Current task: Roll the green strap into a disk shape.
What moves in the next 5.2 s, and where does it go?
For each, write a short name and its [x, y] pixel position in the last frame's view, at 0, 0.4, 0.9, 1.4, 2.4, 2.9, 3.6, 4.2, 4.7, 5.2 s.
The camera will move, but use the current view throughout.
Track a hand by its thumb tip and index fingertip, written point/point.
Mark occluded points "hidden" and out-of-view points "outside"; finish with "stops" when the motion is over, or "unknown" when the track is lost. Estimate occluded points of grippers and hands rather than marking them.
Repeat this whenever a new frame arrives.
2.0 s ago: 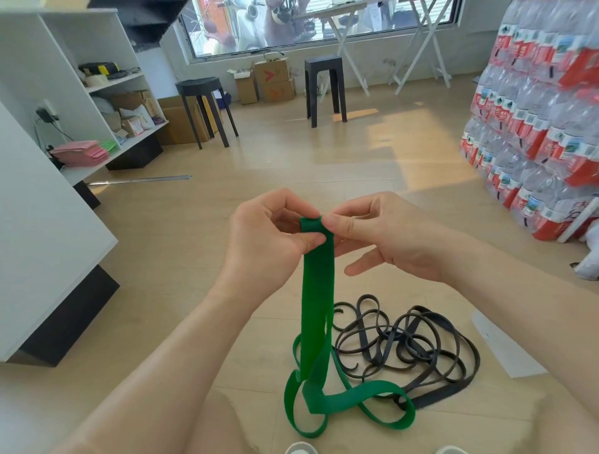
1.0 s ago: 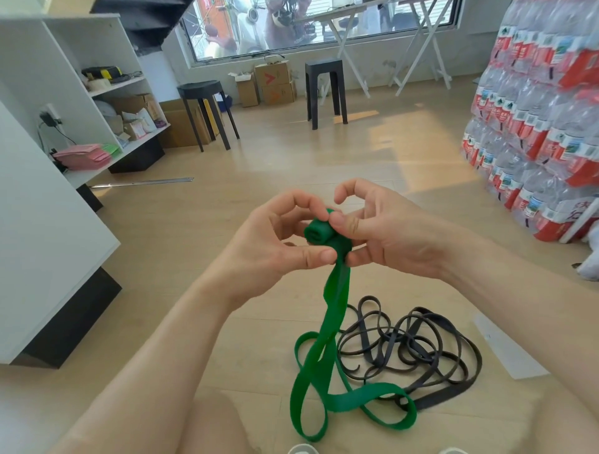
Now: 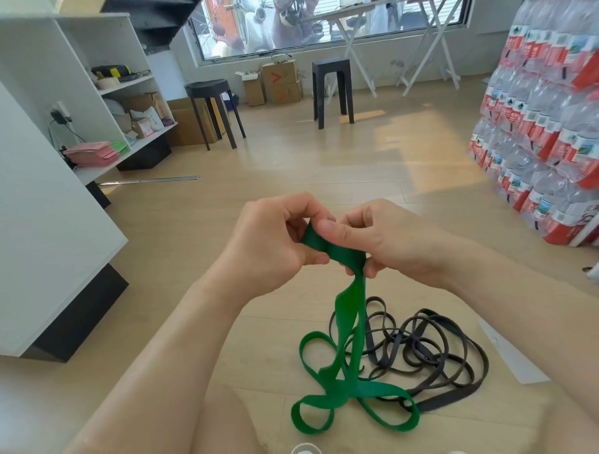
green strap: [350, 262] [345, 261] [344, 260] [349, 264] [348, 266] [342, 275] [346, 261] [335, 258] [351, 266] [345, 268]
left hand: [329, 263]/[329, 232] [326, 267]/[328, 213] [338, 259]/[345, 224] [336, 269]/[340, 231] [332, 274]/[341, 229] [347, 258]/[346, 228] [338, 264]/[338, 226] [328, 262]/[331, 232] [330, 271]/[342, 228] [333, 249]/[344, 229]
right hand: [314, 228]/[331, 256] [315, 218]/[317, 253] [323, 219]/[314, 256] [322, 230]/[325, 265] [334, 236]/[334, 229] [328, 271]/[302, 245] [334, 226]/[335, 208] [322, 284]/[311, 264] [322, 230]/[319, 225] [334, 219]/[315, 239]

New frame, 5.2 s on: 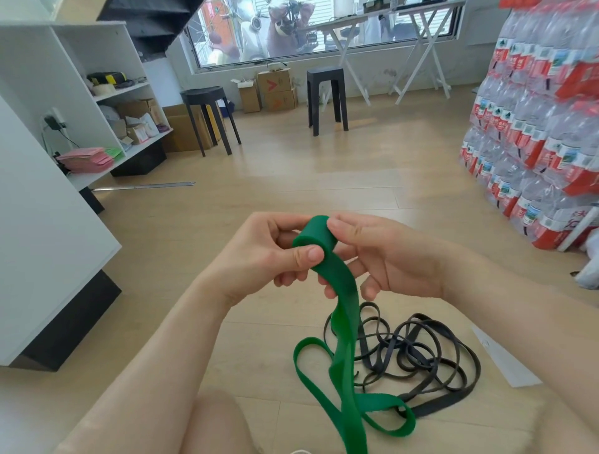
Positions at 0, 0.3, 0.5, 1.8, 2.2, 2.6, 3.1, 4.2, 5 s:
green strap: [337, 273] [336, 280] [341, 281] [346, 278] [337, 280] [335, 272] [332, 270] [339, 267] [325, 265]
left hand: [325, 254]/[336, 235] [316, 278]/[324, 247] [321, 280]/[326, 238] [318, 267]/[325, 219] [333, 237]/[333, 230] [328, 247]/[326, 216] [337, 264]/[328, 243] [329, 278]/[336, 234] [318, 241]/[319, 219]
right hand: [326, 226]/[307, 245] [308, 244]/[320, 289] [318, 249]/[319, 281] [318, 256]/[321, 248] [321, 254]/[326, 236] [326, 227]/[320, 225] [311, 297]/[295, 263] [324, 241]/[310, 261] [329, 223]/[307, 227]

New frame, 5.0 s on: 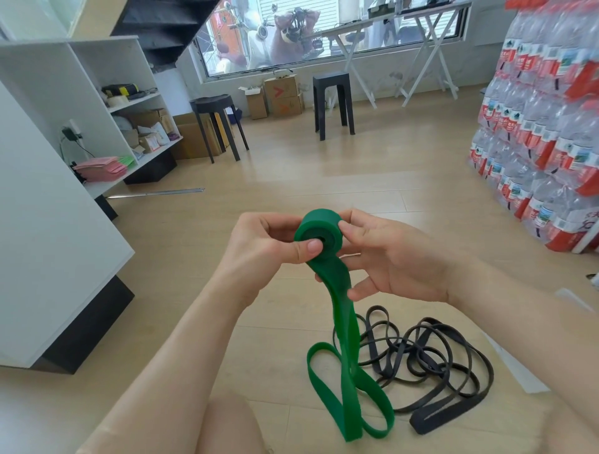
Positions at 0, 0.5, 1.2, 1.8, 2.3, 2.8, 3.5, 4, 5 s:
green strap: [331, 270] [328, 251] [345, 267] [331, 254] [328, 245] [338, 236] [341, 248] [334, 248] [348, 270]
left hand: [324, 247]/[325, 225] [312, 246]/[315, 228] [339, 269]/[348, 236] [336, 235]/[335, 223] [329, 224]/[326, 210] [335, 243]/[334, 192] [341, 232]/[323, 200] [339, 211]/[310, 205] [329, 256]/[330, 214]
right hand: [334, 229]/[314, 233] [326, 258]/[313, 189] [340, 252]/[329, 260] [335, 236]/[318, 226] [336, 230]/[325, 216] [346, 225]/[331, 217] [329, 255]/[313, 242] [319, 268]/[320, 257] [342, 238]/[320, 271]

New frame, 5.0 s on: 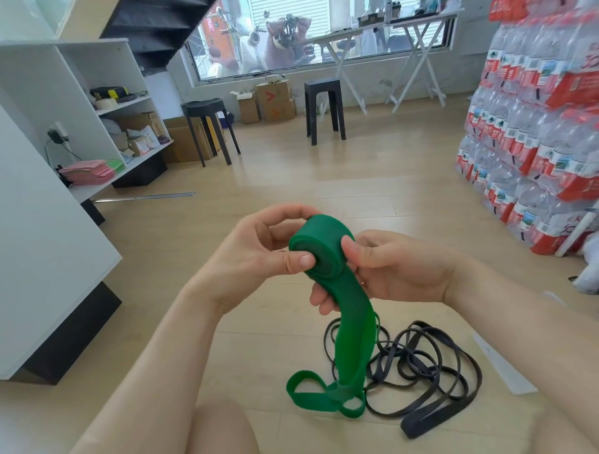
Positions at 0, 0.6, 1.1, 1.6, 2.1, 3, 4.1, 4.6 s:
green strap: [337, 276] [311, 254] [313, 274] [345, 277] [326, 261] [346, 175] [335, 268] [323, 253]
left hand: [318, 263]/[319, 220] [294, 244]/[286, 203] [290, 268]/[306, 224] [324, 255]/[326, 203] [326, 280]/[327, 218] [336, 270]/[338, 254] [331, 257]/[310, 205] [313, 235]/[296, 210]
right hand: [331, 244]/[309, 277] [321, 273]/[307, 260] [310, 263]/[300, 228] [317, 266]/[315, 242] [329, 278]/[320, 225] [359, 161]/[349, 147] [318, 234]/[295, 246] [314, 279]/[309, 253]

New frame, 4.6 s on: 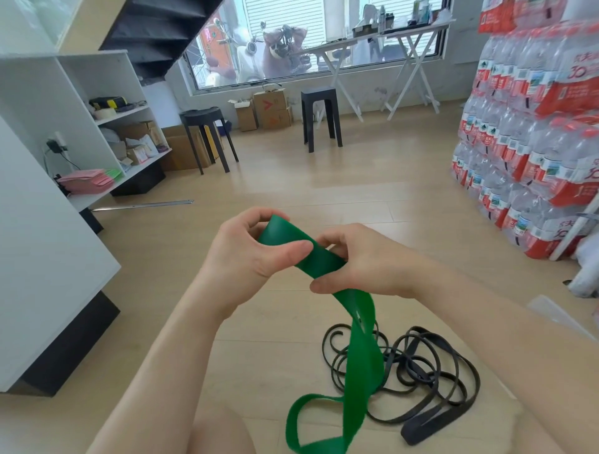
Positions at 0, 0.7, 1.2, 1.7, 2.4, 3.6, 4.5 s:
green strap: [320, 262] [328, 289] [338, 279] [312, 262] [294, 254] [312, 257] [329, 237]
left hand: [310, 245]/[293, 221] [322, 275]/[322, 233] [320, 279]/[318, 232] [288, 250]/[283, 215] [281, 242]/[278, 217] [314, 275]/[305, 221] [327, 250]/[312, 246]
right hand: [312, 287]/[306, 262] [299, 251]/[291, 269] [337, 251]/[301, 270] [325, 285]/[298, 261] [302, 260]/[305, 279] [306, 279]/[301, 243] [337, 219]/[331, 203]

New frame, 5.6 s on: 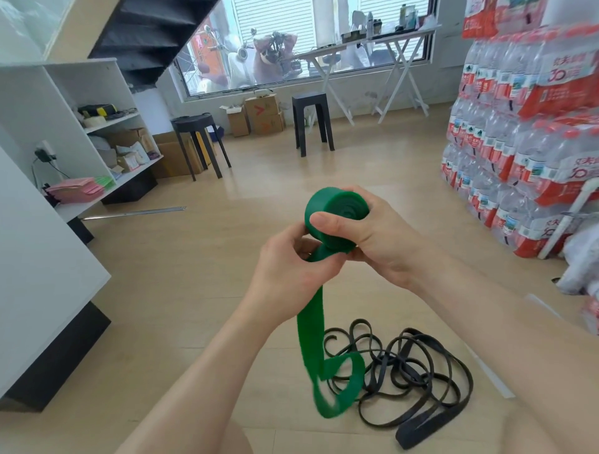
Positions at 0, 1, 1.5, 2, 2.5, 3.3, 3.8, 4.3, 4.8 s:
green strap: [331, 242] [322, 249] [320, 273] [312, 243] [325, 269] [325, 267] [321, 278] [321, 258] [315, 251]
left hand: [343, 250]/[336, 228] [337, 267]/[321, 222] [330, 247]/[305, 232] [332, 264]/[305, 209] [316, 254]/[316, 238] [315, 263]/[299, 238] [315, 281]/[309, 250] [301, 253]/[303, 235] [306, 252]/[290, 231]
right hand: [316, 222]/[318, 198] [331, 256]/[322, 233] [326, 240]/[309, 224] [300, 254]/[305, 249] [332, 266]/[321, 246] [333, 255]/[319, 235] [322, 279]/[319, 258] [334, 258]/[335, 238] [327, 240]/[329, 228]

